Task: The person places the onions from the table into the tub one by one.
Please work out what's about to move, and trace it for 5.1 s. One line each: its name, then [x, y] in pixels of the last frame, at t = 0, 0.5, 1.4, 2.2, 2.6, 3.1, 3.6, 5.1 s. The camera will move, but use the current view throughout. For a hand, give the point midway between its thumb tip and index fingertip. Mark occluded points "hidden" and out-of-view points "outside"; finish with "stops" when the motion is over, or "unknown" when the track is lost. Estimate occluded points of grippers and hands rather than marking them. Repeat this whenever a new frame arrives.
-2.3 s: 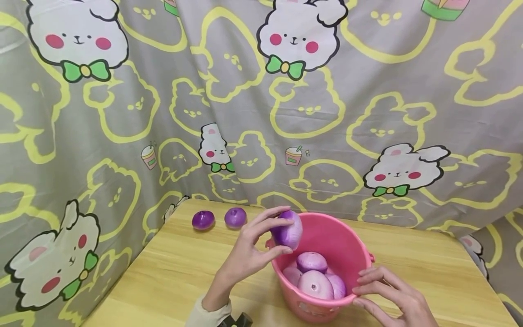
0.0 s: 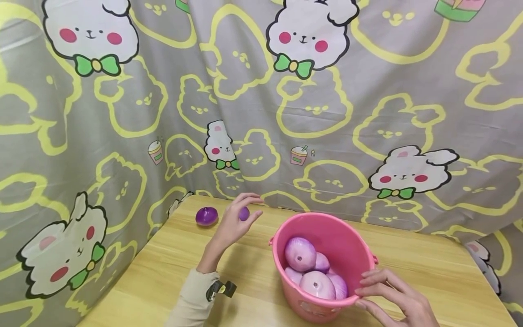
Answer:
left hand: [263, 209] [260, 206] [255, 205] [252, 208] [251, 210] [249, 214] [247, 216] [245, 213]

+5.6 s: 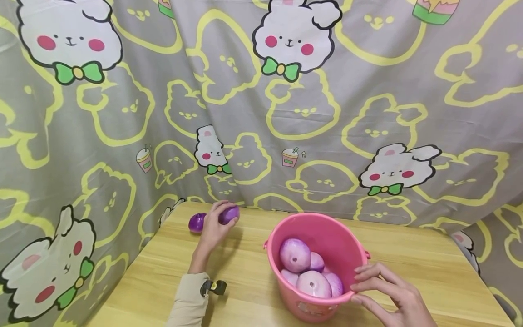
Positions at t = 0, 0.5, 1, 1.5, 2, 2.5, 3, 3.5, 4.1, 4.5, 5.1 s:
medium purple onion: [229, 215] [227, 211] [226, 209] [227, 207] [228, 206] [233, 206] [237, 205] [238, 205] [241, 209] [244, 211] [248, 214]
left hand: [236, 214] [234, 211] [233, 208] [235, 207] [236, 206] [241, 208] [246, 208] [247, 209] [250, 213] [252, 215] [257, 220]

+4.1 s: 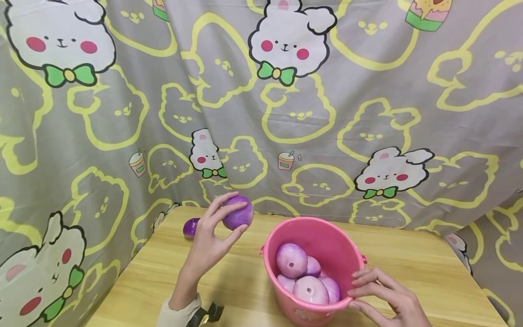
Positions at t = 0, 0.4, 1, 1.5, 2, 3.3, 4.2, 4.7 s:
medium purple onion: [238, 213] [240, 216] [245, 218] [250, 221] [255, 223] [279, 226] [296, 231] [301, 234]
left hand: [246, 217] [249, 220] [254, 224] [259, 228] [265, 230] [290, 236] [306, 242] [311, 245]

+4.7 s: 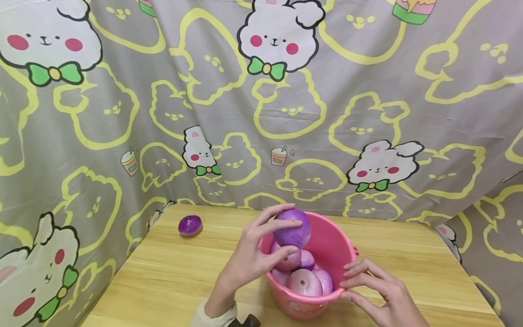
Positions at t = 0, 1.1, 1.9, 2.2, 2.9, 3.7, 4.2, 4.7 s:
medium purple onion: [292, 229] [305, 239] [319, 257] stops
left hand: [301, 239] [313, 251] [300, 243] [290, 236] [275, 225] [255, 216] [247, 213] [237, 209]

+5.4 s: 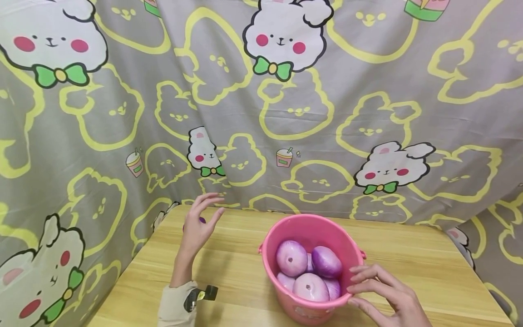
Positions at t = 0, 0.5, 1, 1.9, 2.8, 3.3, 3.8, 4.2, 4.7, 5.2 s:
left hand: [223, 207] [215, 207] [210, 208] [205, 210] [202, 214] [202, 216] [200, 220] stops

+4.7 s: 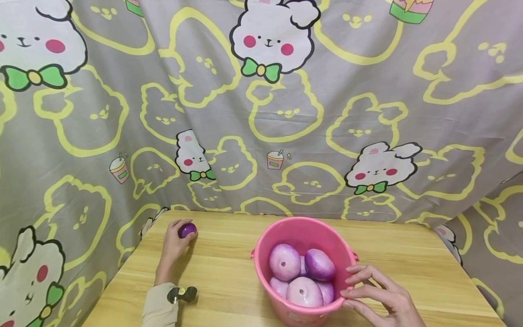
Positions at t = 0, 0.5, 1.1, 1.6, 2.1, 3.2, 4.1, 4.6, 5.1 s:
dark purple onion: [187, 232] [187, 232] [185, 231] [184, 229] [184, 226] [182, 221] [185, 218] [187, 216] [190, 215]
left hand: [190, 229] [190, 229] [188, 227] [187, 226] [187, 222] [187, 218] [191, 215] [192, 214] [195, 213]

